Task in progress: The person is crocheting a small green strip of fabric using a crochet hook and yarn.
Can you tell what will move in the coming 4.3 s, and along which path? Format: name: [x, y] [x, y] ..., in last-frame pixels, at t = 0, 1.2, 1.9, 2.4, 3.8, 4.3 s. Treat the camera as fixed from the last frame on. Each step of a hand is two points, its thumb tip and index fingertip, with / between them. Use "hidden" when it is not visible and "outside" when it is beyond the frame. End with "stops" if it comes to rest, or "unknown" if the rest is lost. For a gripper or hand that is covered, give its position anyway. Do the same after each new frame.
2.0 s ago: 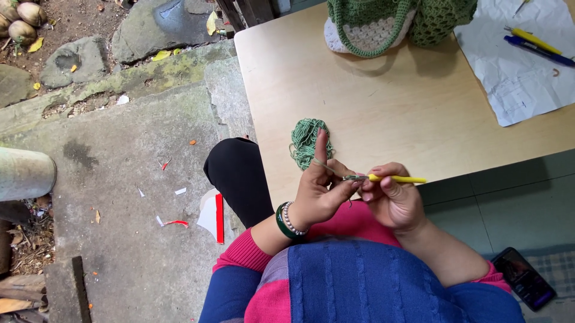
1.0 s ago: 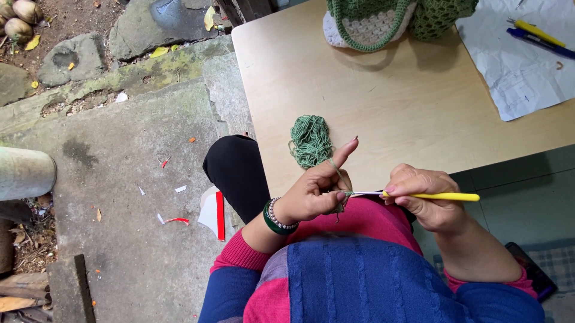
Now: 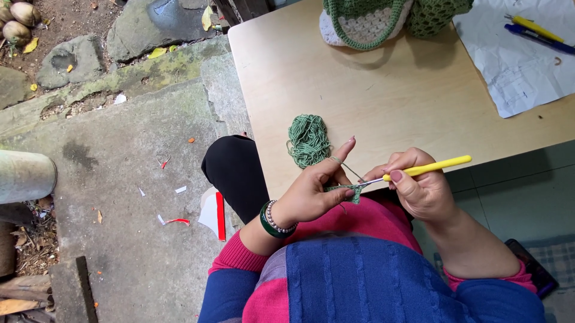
yellow crochet hook: [415, 170] [398, 212] [388, 168] [380, 170] [403, 178] [415, 171]
green crocheted strip: [349, 191] [339, 189] [352, 177] [345, 172] [349, 188] [347, 194]
left hand: [355, 193]/[355, 143] [346, 187]/[348, 139] [357, 175]/[349, 136] [350, 171]/[325, 129] [361, 198]/[364, 152] [357, 196]/[363, 155]
right hand: [393, 172]/[392, 173] [375, 210]/[368, 202] [380, 163]/[374, 163] [379, 166]/[372, 161] [391, 174]/[388, 176] [392, 175]/[392, 175]

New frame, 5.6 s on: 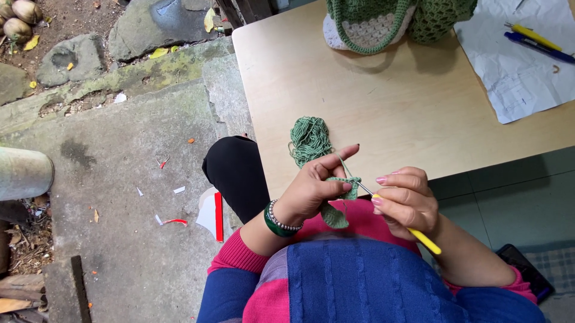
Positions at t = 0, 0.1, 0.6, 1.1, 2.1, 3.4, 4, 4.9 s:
yellow crochet hook: [401, 219] [405, 217] [386, 175] [376, 173] [418, 202] [416, 174] [389, 207] [377, 171]
green crocheted strip: [341, 193] [343, 191] [345, 179] [352, 170] [339, 205] [350, 189] [342, 196] [351, 169]
left hand: [354, 188]/[354, 148] [353, 187]/[358, 150] [360, 183]/[358, 151] [353, 171]/[344, 145] [343, 207]/[366, 174] [356, 192]/[358, 156] [354, 189]/[361, 157] [350, 171]/[341, 146]
right hand: [374, 213]/[372, 207] [382, 213]/[378, 205] [380, 170]/[371, 168] [376, 168]/[365, 164] [393, 208]/[384, 203] [389, 177]/[383, 177] [359, 200]/[357, 195] [376, 166]/[366, 161]

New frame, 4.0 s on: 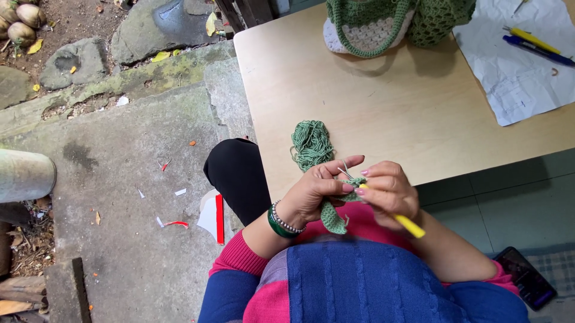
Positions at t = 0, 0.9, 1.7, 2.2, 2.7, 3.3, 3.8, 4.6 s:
yellow crochet hook: [388, 207] [376, 172] [414, 184] [407, 185] [404, 181] [390, 182] [413, 196] [397, 169]
green crocheted strip: [341, 197] [350, 170] [348, 194] [350, 201] [350, 187] [354, 180] [340, 202] [353, 190]
left hand: [354, 190]/[360, 158] [349, 172]/[339, 147] [360, 202]/[361, 164] [359, 205]/[366, 163] [362, 192]/[349, 146] [361, 182]/[351, 150] [345, 206]/[356, 164] [358, 191]/[360, 164]
right hand: [359, 201]/[356, 196] [375, 167]/[365, 162] [395, 188]/[388, 184] [392, 192]/[384, 185] [393, 178]/[384, 176] [384, 184]/[380, 176] [386, 203]/[382, 199] [381, 169]/[381, 169]

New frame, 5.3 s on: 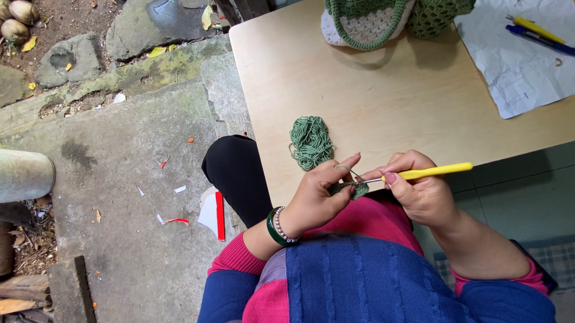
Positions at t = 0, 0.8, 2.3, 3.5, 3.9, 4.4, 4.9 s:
yellow crochet hook: [413, 174] [378, 201] [414, 204] [403, 182] [413, 193] [413, 203] [417, 205]
green crocheted strip: [354, 189] [338, 181] [348, 187] [347, 178] [343, 196] [337, 210] [342, 207]
left hand: [354, 188]/[360, 158] [352, 183]/[346, 144] [344, 188]/[357, 154] [355, 182]/[341, 137] [352, 200]/[356, 154] [339, 213]/[371, 179] [343, 208]/[374, 172]
right hand: [386, 174]/[384, 173] [354, 182]/[352, 177] [385, 204]/[378, 198] [381, 183]/[379, 175] [385, 197]/[381, 194] [389, 209]/[380, 209] [391, 209]/[384, 206]

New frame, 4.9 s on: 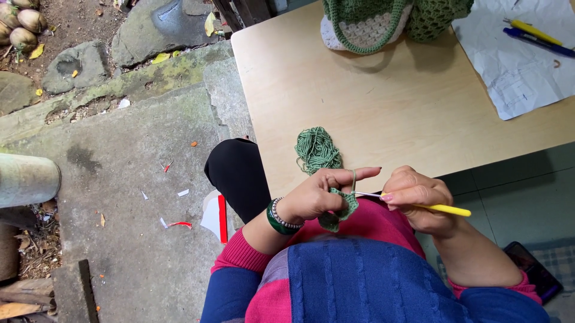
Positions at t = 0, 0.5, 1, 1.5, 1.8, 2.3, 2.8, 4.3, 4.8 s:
yellow crochet hook: [415, 204] [418, 183] [400, 166] [414, 175] [384, 193] [407, 210] [386, 171] [394, 174] [388, 167]
green crocheted strip: [341, 206] [351, 198] [356, 187] [355, 191] [344, 184] [346, 189] [352, 166] stops
left hand: [342, 207]/[373, 172] [356, 206]/[374, 168] [361, 192]/[361, 160] [357, 192]/[359, 157] [357, 187]/[353, 151] [352, 186]/[357, 153] [350, 169]/[343, 143] [349, 172]/[347, 145] [352, 174]/[347, 145]
right hand: [390, 208]/[383, 206] [398, 189]/[392, 186] [390, 162]/[389, 161] [387, 174]/[387, 172] [358, 182]/[358, 176] [379, 203]/[374, 200] [373, 166]/[371, 162] [376, 167]/[374, 168] [384, 163]/[379, 159]

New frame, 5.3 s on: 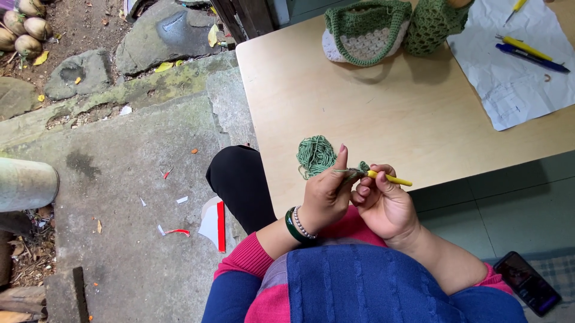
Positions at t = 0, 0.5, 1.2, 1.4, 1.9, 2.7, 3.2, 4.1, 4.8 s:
yellow crochet hook: [381, 177] [408, 191] [414, 190] [400, 183] [396, 173] [409, 180] [374, 215] [381, 178] [375, 175]
green crocheted strip: [357, 172] [349, 196] [347, 205] [355, 201] [358, 193] [355, 198] [342, 198] [351, 181] [351, 168]
left hand: [353, 176]/[349, 148] [351, 198]/[354, 162] [345, 211]/[366, 183] [353, 202]/[367, 179] [365, 198]/[367, 180] [351, 196]/[357, 172] [356, 190]/[358, 167] [354, 183]/[357, 171] [344, 172]/[341, 150]
right hand: [380, 173]/[376, 168] [388, 195]/[386, 188] [396, 195]/[389, 192] [383, 187]/[380, 189] [385, 173]/[383, 172] [380, 183]/[381, 180] [360, 193]/[356, 196] [370, 175]/[366, 173] [368, 170]/[362, 165]

